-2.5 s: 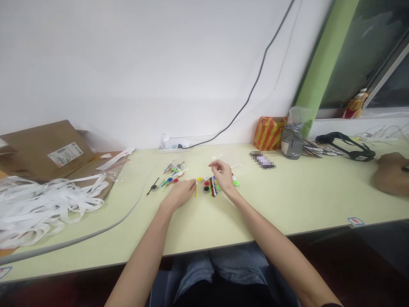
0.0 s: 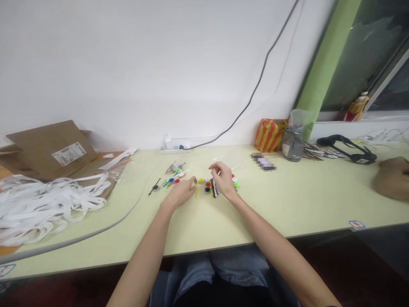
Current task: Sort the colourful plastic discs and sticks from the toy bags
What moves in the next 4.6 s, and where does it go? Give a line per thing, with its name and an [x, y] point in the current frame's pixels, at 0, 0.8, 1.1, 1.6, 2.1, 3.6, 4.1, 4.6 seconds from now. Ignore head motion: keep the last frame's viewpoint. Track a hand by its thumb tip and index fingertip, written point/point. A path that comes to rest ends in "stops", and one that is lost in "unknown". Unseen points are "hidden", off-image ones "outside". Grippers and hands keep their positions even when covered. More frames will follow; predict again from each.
black plastic stick: [155, 187] hidden hidden [144, 194] [192, 174] [196, 175] [200, 176] [212, 170]
black plastic disc: [155, 188] hidden hidden [142, 197] [190, 175] [195, 181] [197, 179] [198, 177]
left hand: [194, 187]/[197, 184] [172, 173]/[172, 170] [161, 177]/[155, 181] [145, 197]/[144, 197] [194, 176]/[197, 173] [202, 184]/[199, 182] [202, 184]/[202, 183] [200, 181]/[200, 178]
right hand: [215, 171]/[209, 171] [215, 171]/[209, 171] [214, 171]/[209, 172] [213, 172]/[208, 173] [197, 178]/[194, 173] [196, 176]/[199, 178] [199, 177]/[201, 180] [211, 168]/[214, 170]

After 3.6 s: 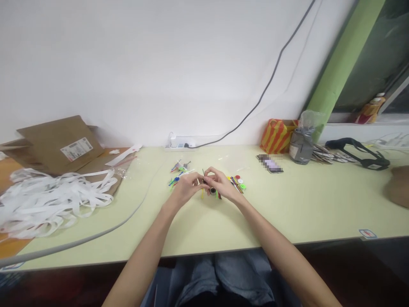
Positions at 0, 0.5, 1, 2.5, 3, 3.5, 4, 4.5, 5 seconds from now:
black plastic stick: [204, 177] [209, 178] [220, 171] [221, 171] [212, 175] [204, 176] [199, 189] stops
left hand: [209, 185]/[206, 183] [211, 186]/[210, 184] [207, 181]/[206, 178] [208, 185]/[210, 186] [209, 182]/[211, 183] [201, 184]/[200, 189] [198, 185]/[201, 185] [202, 186]/[197, 193] [197, 184]/[195, 191]
right hand: [204, 178]/[206, 179] [207, 179]/[208, 181] [219, 169]/[221, 171] [221, 168]/[223, 170] [212, 176]/[214, 178] [215, 173]/[214, 173] [220, 169]/[219, 169] stops

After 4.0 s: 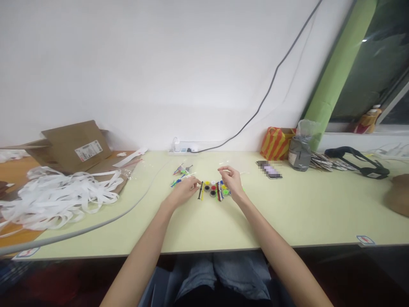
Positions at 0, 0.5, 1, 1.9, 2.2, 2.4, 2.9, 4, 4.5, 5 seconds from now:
left hand: [199, 187]/[202, 187] [203, 188]/[198, 194] [198, 186]/[196, 193] [201, 186]/[199, 191] [201, 184]/[199, 189] [200, 183]/[199, 188] [200, 183]/[200, 189] [200, 183]/[198, 190] [184, 179]/[184, 177] [190, 181]/[192, 182]

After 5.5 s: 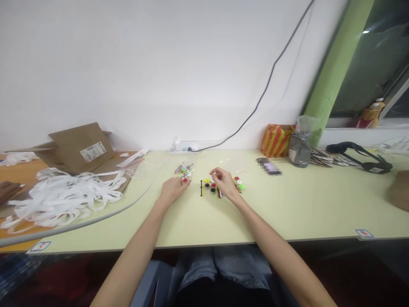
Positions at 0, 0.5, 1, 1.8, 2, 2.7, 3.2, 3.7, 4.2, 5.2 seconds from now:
red plastic stick: [185, 179] [200, 171] [208, 174] [220, 169] stops
red plastic disc: [185, 179] [198, 174] [206, 176] [201, 178] [203, 182] [206, 185] [205, 187] [208, 188] [208, 187] [206, 190]
left hand: [188, 180]/[181, 190] [198, 182]/[195, 189] [204, 182]/[201, 183] [202, 180]/[202, 180] [205, 184]/[207, 183] [210, 188]/[209, 186] [209, 191]/[211, 189] [210, 190]/[214, 189] [210, 190]/[213, 189] [209, 192]/[211, 190]
right hand: [214, 177]/[210, 176] [208, 178]/[204, 175] [208, 175]/[206, 175] [219, 168]/[220, 171] stops

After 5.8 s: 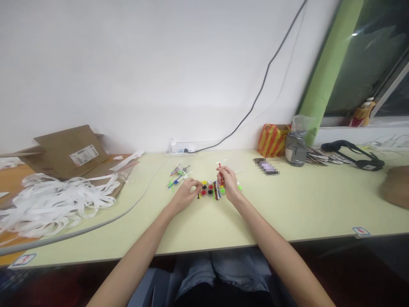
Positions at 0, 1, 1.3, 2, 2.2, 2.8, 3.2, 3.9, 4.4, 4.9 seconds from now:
red plastic stick: [219, 171] [190, 180] [193, 188] [194, 189] [193, 188] [195, 190] [193, 188] [196, 190] stops
left hand: [201, 187]/[204, 189] [191, 185]/[189, 192] [194, 185]/[190, 194] [195, 188]/[193, 192] [192, 188]/[191, 191] [196, 188]/[195, 191] [193, 188]/[191, 196] [194, 188]/[196, 190] [194, 188]/[198, 190] [196, 192]/[196, 195]
right hand: [219, 169]/[219, 171] [208, 178]/[206, 177] [210, 178]/[207, 177] [211, 177]/[208, 177] stops

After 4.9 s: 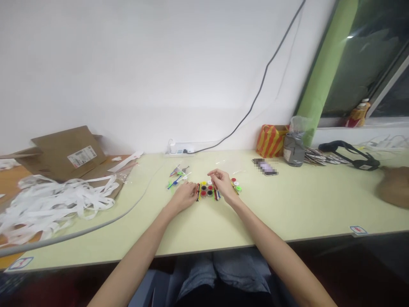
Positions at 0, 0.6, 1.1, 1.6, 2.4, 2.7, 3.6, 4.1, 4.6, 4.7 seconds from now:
blue plastic stick: [174, 183] [174, 181] [174, 180] [176, 170] [195, 180] [198, 187] [201, 183] [200, 183] [211, 173] [212, 173]
blue plastic disc: [175, 182] [174, 182] [173, 182] [175, 172] [197, 182] [197, 188] [200, 185] [200, 186] [190, 181] [192, 182]
left hand: [196, 192]/[196, 195] [184, 184]/[188, 183] [176, 181]/[177, 181] [179, 171]/[178, 171] [197, 183]/[198, 179] [200, 184]/[199, 183] [204, 188]/[203, 188] [203, 189]/[200, 191] [196, 184]/[194, 182] [195, 185]/[194, 183]
right hand: [213, 177]/[209, 176] [212, 177]/[209, 177] [210, 178]/[206, 178] [209, 179]/[207, 174] [198, 187]/[199, 180] [199, 186]/[200, 182] [201, 182]/[204, 184] [200, 183]/[204, 186] [209, 173]/[213, 177] [210, 173]/[213, 178]

